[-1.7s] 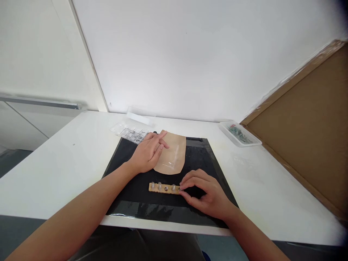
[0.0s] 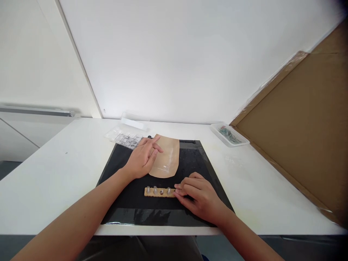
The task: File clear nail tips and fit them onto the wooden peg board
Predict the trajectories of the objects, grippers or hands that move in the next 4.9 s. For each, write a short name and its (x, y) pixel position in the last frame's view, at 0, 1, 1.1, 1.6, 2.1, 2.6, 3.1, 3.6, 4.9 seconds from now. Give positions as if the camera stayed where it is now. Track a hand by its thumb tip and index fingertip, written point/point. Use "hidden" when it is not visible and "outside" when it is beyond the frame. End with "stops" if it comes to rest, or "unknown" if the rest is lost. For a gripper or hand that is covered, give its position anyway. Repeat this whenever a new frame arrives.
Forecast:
left hand: (157, 151)/(162, 136) (153, 148)/(155, 133) (153, 148)/(155, 133) (153, 149)/(157, 137) (148, 142)/(154, 136) (140, 141)/(138, 124) (142, 141)/(133, 127) (139, 140)/(130, 131) (131, 142)/(132, 143)
right hand: (178, 192)/(180, 197) (177, 194)/(180, 194) (176, 194)/(180, 192) (178, 194)/(182, 188) (198, 165)/(190, 165) (204, 170)/(194, 156) (199, 168)/(191, 161) (201, 162)/(190, 167) (195, 169)/(192, 161)

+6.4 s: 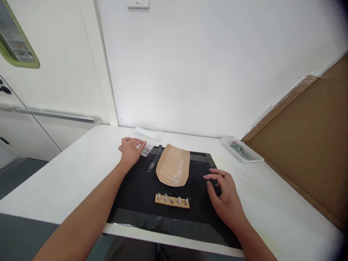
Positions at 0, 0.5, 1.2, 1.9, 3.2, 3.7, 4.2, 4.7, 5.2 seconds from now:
clear nail tip: (145, 144) (165, 151) (177, 161) (177, 163) (178, 168) (174, 199) stops
left hand: (145, 143)/(145, 144) (166, 150)/(165, 151) (175, 162)/(175, 162) (168, 157)/(168, 157) (178, 167)/(175, 168) (165, 149)/(163, 155) (167, 153)/(166, 159) (169, 156)/(167, 160) (169, 157)/(168, 160)
right hand: (209, 181)/(206, 178) (179, 150)/(172, 149) (172, 165)/(174, 159) (177, 163)/(182, 165) (173, 172)/(178, 169) (173, 203)/(179, 197) stops

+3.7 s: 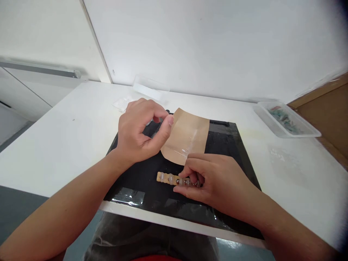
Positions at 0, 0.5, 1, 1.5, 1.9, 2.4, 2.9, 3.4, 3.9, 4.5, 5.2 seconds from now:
clear nail tip: (180, 181) (180, 181) (180, 181) (180, 180) (179, 181) (179, 182) (180, 183) (179, 181) (174, 182) (174, 182) (189, 156)
left hand: (173, 116)/(169, 126) (177, 123)/(173, 133) (179, 128)/(176, 134) (180, 129)/(178, 134) (180, 129)/(177, 134) (176, 124)/(176, 131) (175, 125)/(176, 130) (176, 126)/(176, 131) (174, 127)/(175, 131) (173, 128)/(175, 131) (179, 134)/(180, 138)
right hand: (179, 186)/(188, 180) (179, 183)/(187, 179) (180, 182)/(187, 180) (179, 183)/(186, 179) (178, 184)/(187, 179) (179, 186)/(186, 179) (178, 193)/(185, 179) (178, 190)/(184, 179) (177, 181)/(182, 180) (180, 182)/(182, 185) (190, 161)/(187, 153)

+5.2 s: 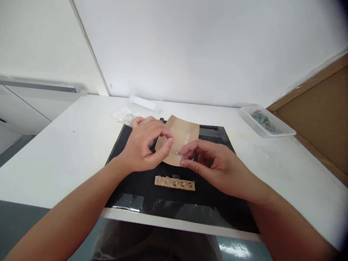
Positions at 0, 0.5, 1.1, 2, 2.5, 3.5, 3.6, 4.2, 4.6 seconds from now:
clear nail tip: (181, 158) (184, 147) (183, 151) (182, 157) (178, 183) (176, 182) (176, 183) (176, 183) (181, 181)
left hand: (171, 140)/(171, 142) (184, 151)/(183, 147) (182, 150)/(188, 146) (183, 158)/(177, 148) (173, 138)/(168, 141) (171, 138)/(161, 146) stops
right hand: (182, 162)/(180, 156) (188, 146)/(188, 139) (183, 156)/(188, 155) (179, 160)/(182, 158) (176, 189)/(180, 182) (176, 186)/(181, 181) (176, 186)/(182, 182) (177, 186)/(181, 182) (182, 183)/(184, 177)

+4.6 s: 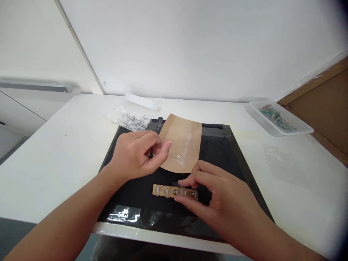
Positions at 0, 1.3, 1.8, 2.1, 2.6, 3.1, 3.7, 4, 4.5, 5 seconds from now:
clear nail tip: (181, 191) (184, 193) (187, 192) (188, 193) hidden hidden hidden hidden (186, 192) (186, 192)
left hand: (168, 144)/(156, 153) (172, 155)/(169, 162) (170, 191)/(185, 199) (169, 196)/(183, 201) (174, 203)/(176, 202) (185, 209)/(177, 207) (183, 206)/(179, 205) (179, 199)/(180, 205) (171, 177)/(178, 180) (175, 184)/(168, 183)
right hand: (182, 194)/(185, 187) (188, 197)/(191, 191) (186, 197)/(191, 194) (186, 197)/(190, 193) (184, 195)/(191, 195) (189, 194)/(192, 195) (189, 200)/(187, 187) (187, 196)/(195, 190) (192, 162)/(195, 178) (201, 166)/(186, 165)

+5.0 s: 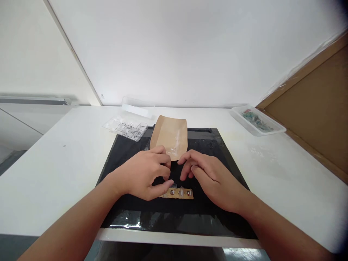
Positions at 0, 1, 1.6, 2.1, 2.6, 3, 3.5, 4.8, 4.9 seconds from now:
clear nail tip: (173, 186) hidden hidden hidden hidden (170, 179) (180, 161) (175, 190) (173, 194)
left hand: (171, 183)/(166, 184) (179, 196)/(172, 192) (178, 188)/(164, 188) (176, 185)/(164, 185) (174, 184)/(165, 184) (171, 182)/(169, 182) (183, 164)/(178, 170) (167, 140)/(170, 154) (161, 134)/(167, 149)
right hand: (193, 166)/(180, 166) (185, 167)/(182, 172) (184, 167)/(184, 176) (188, 168)/(188, 172) (194, 169)/(199, 173) (193, 166)/(195, 170) (183, 164)/(183, 161) (172, 197)/(180, 188) (171, 203)/(179, 194)

